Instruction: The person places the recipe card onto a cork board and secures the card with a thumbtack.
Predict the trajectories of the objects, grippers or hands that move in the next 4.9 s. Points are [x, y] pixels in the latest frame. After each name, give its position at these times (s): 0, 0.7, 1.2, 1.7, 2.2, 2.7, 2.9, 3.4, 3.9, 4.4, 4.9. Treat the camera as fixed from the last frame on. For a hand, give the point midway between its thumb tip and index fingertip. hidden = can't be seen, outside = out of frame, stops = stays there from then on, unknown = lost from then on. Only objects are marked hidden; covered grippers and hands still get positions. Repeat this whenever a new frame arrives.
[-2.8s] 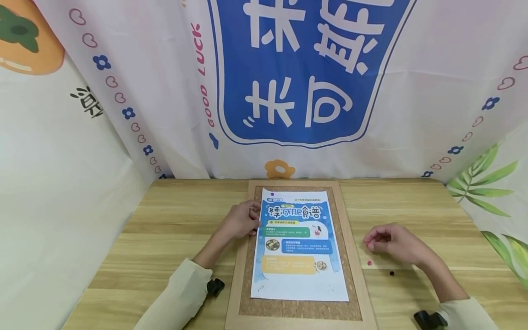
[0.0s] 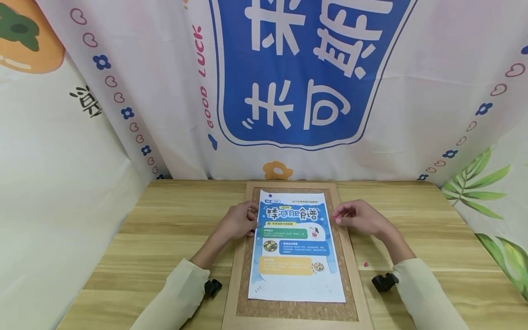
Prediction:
pink thumbtack: [337, 219] [330, 212] [325, 206] [324, 203] [322, 200] [321, 200] [319, 200] [315, 199] [313, 198] stops
right hand: [326, 219] [321, 214] [317, 208] [316, 202] [314, 199] [311, 199] [310, 199] [306, 198] [304, 197] stops

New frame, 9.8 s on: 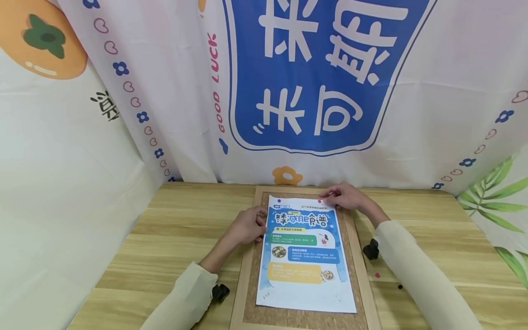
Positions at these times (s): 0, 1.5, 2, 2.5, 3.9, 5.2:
right hand: [316, 198] [338, 223] [349, 236] [359, 247] [369, 269] [367, 274]

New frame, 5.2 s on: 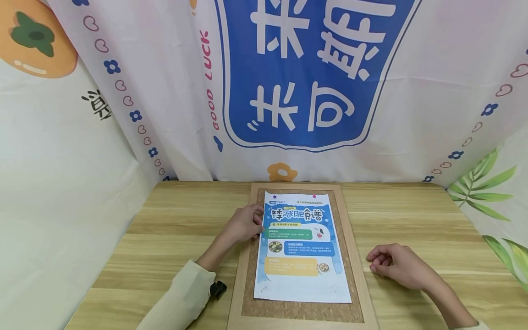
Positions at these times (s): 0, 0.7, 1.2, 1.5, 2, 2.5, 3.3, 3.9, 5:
pink thumbtack: [370, 264] [368, 260] [364, 255] [359, 254] [353, 254] [344, 253] [326, 254] [317, 256] [295, 263]
right hand: [361, 265] [359, 261] [354, 256] [349, 256] [342, 255] [334, 254] [318, 256] [309, 259] [288, 264]

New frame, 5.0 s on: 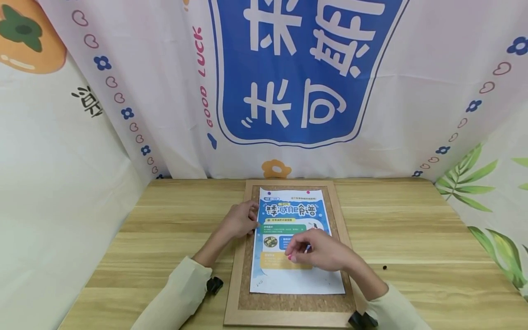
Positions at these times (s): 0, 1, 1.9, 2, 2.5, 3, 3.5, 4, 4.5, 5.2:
pink thumbtack: [290, 257] [268, 261] [261, 273] [261, 273] [260, 279] stops
right hand: [283, 258] [260, 262] [250, 273] [250, 274] [253, 281] stops

